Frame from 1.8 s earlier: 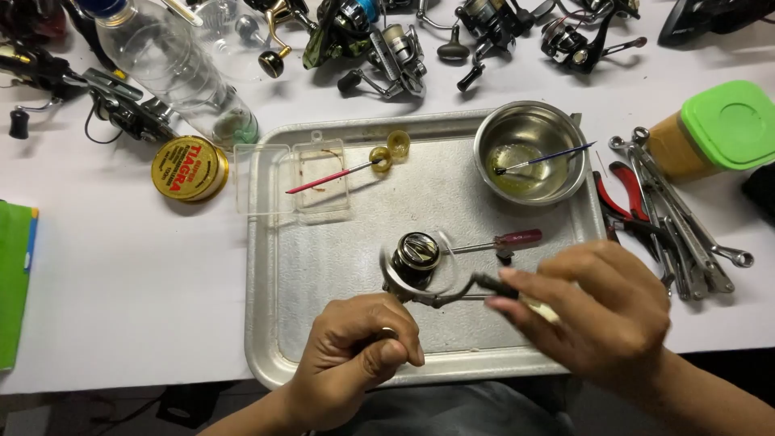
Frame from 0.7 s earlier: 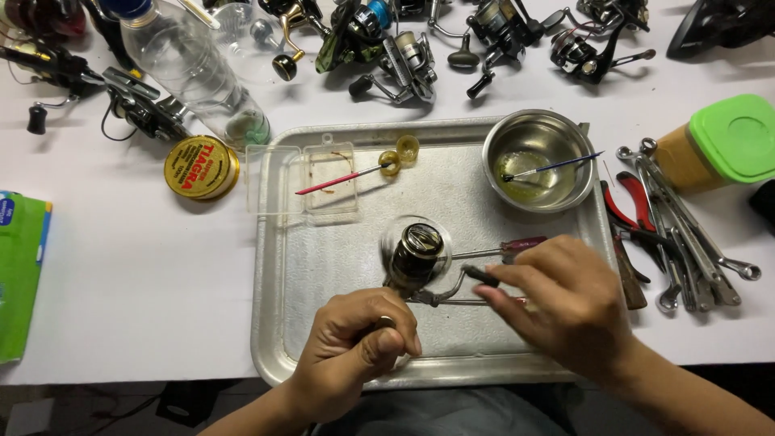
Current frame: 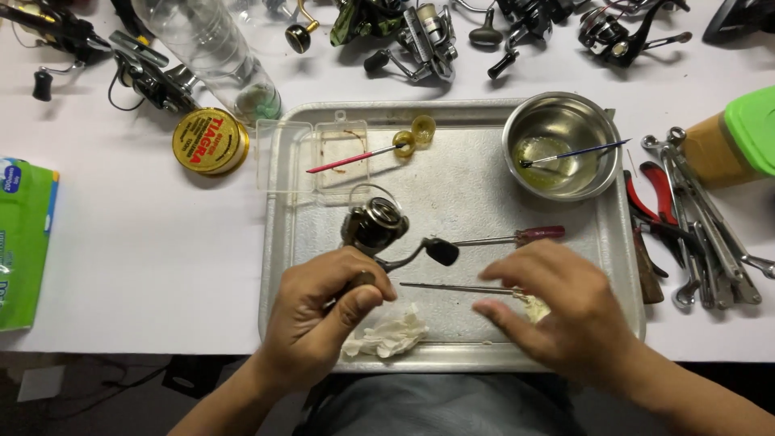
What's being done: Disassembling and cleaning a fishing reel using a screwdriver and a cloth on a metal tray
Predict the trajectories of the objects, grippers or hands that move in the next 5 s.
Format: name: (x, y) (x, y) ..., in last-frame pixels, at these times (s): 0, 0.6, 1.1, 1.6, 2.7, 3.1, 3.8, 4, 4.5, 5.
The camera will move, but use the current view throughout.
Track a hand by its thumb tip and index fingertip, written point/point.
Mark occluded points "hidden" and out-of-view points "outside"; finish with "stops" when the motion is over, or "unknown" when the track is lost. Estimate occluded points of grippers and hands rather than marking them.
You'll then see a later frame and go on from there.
silver-bronze spinning reel: (373, 233) (352, 224) (449, 260) (451, 273) (443, 263) (467, 284) (441, 290) (433, 263) (442, 254) (461, 271)
crumpled white tissue: (385, 335) (447, 315) (429, 266) (439, 263) (445, 261) (446, 261) (447, 261) (431, 251) (437, 234) (462, 258)
left hand: (376, 288)/(389, 299) (360, 289)/(363, 283) (451, 316)/(439, 285) (472, 304)/(454, 269) (422, 257)/(435, 249) (451, 302)/(464, 262) (431, 237)/(428, 233) (412, 222)/(414, 222) (443, 250)/(438, 249) (451, 261)/(462, 241)
right hand: (474, 304)/(485, 280) (467, 356)/(473, 328) (432, 321)/(425, 289) (455, 310)/(438, 304) (449, 271)/(430, 262) (461, 285)/(451, 301) (451, 263)/(448, 248) (451, 290)/(430, 238) (439, 263)/(439, 238) (465, 232)/(460, 231)

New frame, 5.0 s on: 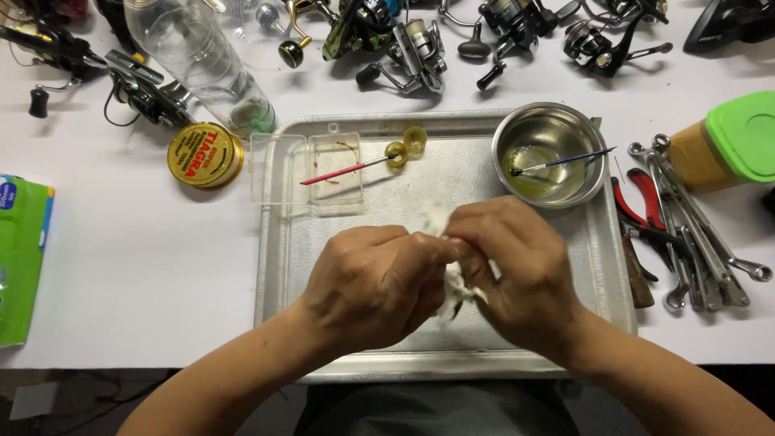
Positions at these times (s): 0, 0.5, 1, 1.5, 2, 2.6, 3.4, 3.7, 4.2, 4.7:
silver-bronze spinning reel: (451, 279) (447, 270) (441, 272) (434, 304) (432, 287) (464, 333) (438, 275) (454, 285) (442, 279) (439, 284)
crumpled white tissue: (451, 266) (494, 251) (467, 248) (478, 287) (432, 254) (456, 252) (492, 248) (469, 258) (432, 274) (453, 259)
left hand: (441, 269)/(451, 249) (425, 280)/(423, 274) (448, 296)/(432, 301) (434, 324)/(416, 335) (452, 310)/(437, 314) (462, 346)/(408, 351) (396, 243)/(396, 234) (435, 265)/(430, 260) (415, 236)/(368, 197) (421, 255)/(417, 258)
right hand: (453, 240)/(449, 239) (511, 222)/(515, 252) (458, 286)/(461, 264) (549, 328)/(521, 281) (446, 311)/(427, 297) (482, 316)/(449, 317) (494, 299)/(484, 281) (451, 260)/(423, 237) (450, 276)/(428, 235) (458, 242)/(433, 242)

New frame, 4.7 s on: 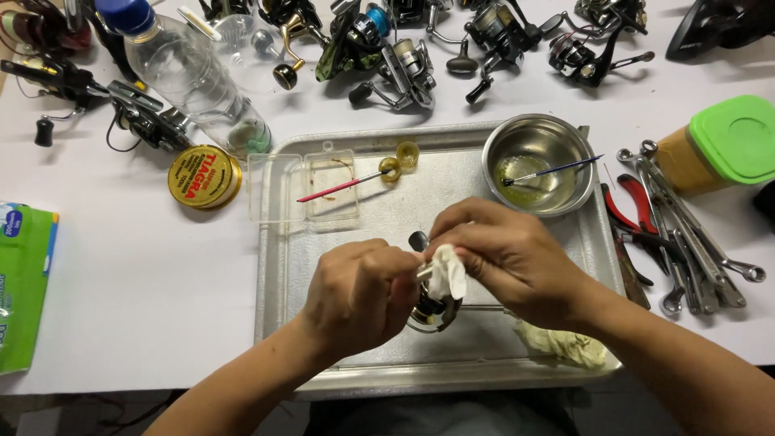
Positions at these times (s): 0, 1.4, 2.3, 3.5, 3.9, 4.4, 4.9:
silver-bronze spinning reel: (432, 297) (450, 294) (448, 277) (390, 275) (393, 285) (397, 307) (427, 283)
crumpled white tissue: (446, 271) (480, 268) hidden (404, 345) (419, 307) (436, 322) (473, 280)
left hand: (414, 268)/(409, 272) (407, 286)/(408, 278) (421, 248)/(412, 260) (371, 229)/(350, 231) (378, 234)/(373, 239) (376, 266)/(380, 276) (396, 219)/(418, 212)
right hand: (449, 255)/(426, 255) (475, 206)/(455, 216) (435, 287)/(448, 258) (413, 342)/(410, 330) (448, 324)/(429, 309) (447, 316)/(447, 296) (485, 246)/(487, 239)

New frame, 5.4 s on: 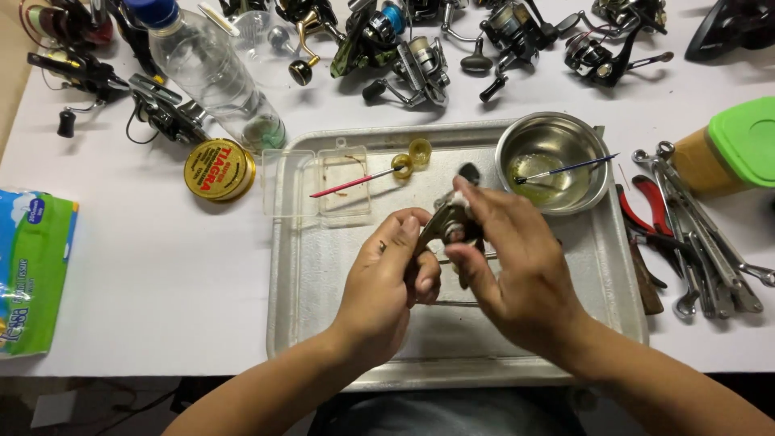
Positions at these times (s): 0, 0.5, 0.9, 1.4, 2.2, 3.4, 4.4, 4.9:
silver-bronze spinning reel: (451, 225) (450, 256) (460, 277) (473, 260) outside (664, 55) stops
crumpled white tissue: (458, 201) (481, 230) hidden hidden outside (635, 76) (257, 259) (252, 257)
left hand: (412, 218)/(431, 226) (408, 223)/(411, 219) (458, 255)/(454, 240) (464, 299)/(493, 242) (243, 277)/(218, 251) (320, 285)/(342, 216) (233, 253)/(242, 247) (249, 262)/(261, 254)
right hand: (454, 247)/(464, 180) (496, 297)/(480, 274) (452, 288)/(485, 287) (465, 275)/(492, 273) outside (592, 122)/(614, 92) unknown

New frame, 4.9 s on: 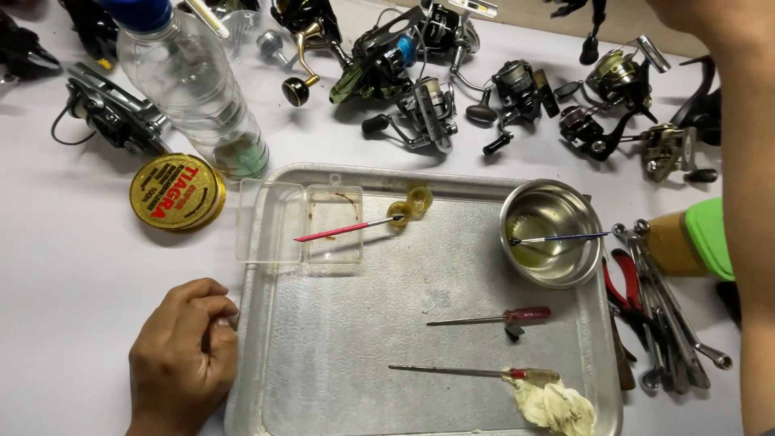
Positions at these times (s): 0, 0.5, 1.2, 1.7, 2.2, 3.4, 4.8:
black spinning reel with orange-gold rings: (581, 6) (630, 70) (463, 265) (481, 265) (472, 261) (464, 267) (434, 306)
left hand: (214, 321)/(231, 311) (238, 346)/(234, 328) (431, 317)/(414, 300) (430, 314)/(419, 322) (421, 303)/(409, 313) (424, 304)/(428, 289) (441, 346)/(448, 310)
right hand: outside/(721, 9) (716, 61)/(719, 48) (518, 303)/(506, 300) (522, 338)/(520, 332) (454, 365)/(457, 352) (454, 377)/(462, 368) (519, 342)/(479, 332)

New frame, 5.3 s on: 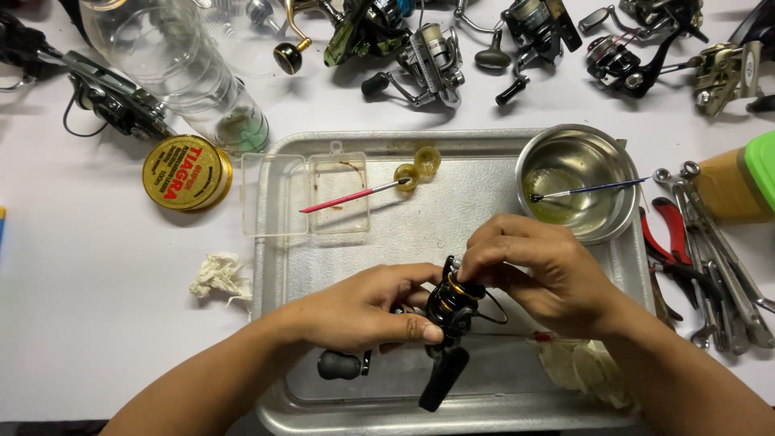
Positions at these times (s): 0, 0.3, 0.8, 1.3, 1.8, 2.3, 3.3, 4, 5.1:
black spinning reel with orange-gold rings: (452, 305) (445, 285) (440, 274) (440, 270) (444, 282) (443, 276) stops
left hand: (440, 334)/(465, 298) (442, 323)/(458, 273) (442, 310)/(440, 250) (440, 305)/(447, 258) (446, 319)/(452, 270) (445, 312)/(448, 263) stops
right hand: (472, 274)/(462, 277) (474, 270)/(467, 263) (469, 262)/(459, 249) (484, 254)/(473, 254) (502, 275)/(480, 289) (477, 261)/(459, 255) (481, 261)/(476, 259) (472, 265)/(459, 246) (479, 263)/(466, 241)

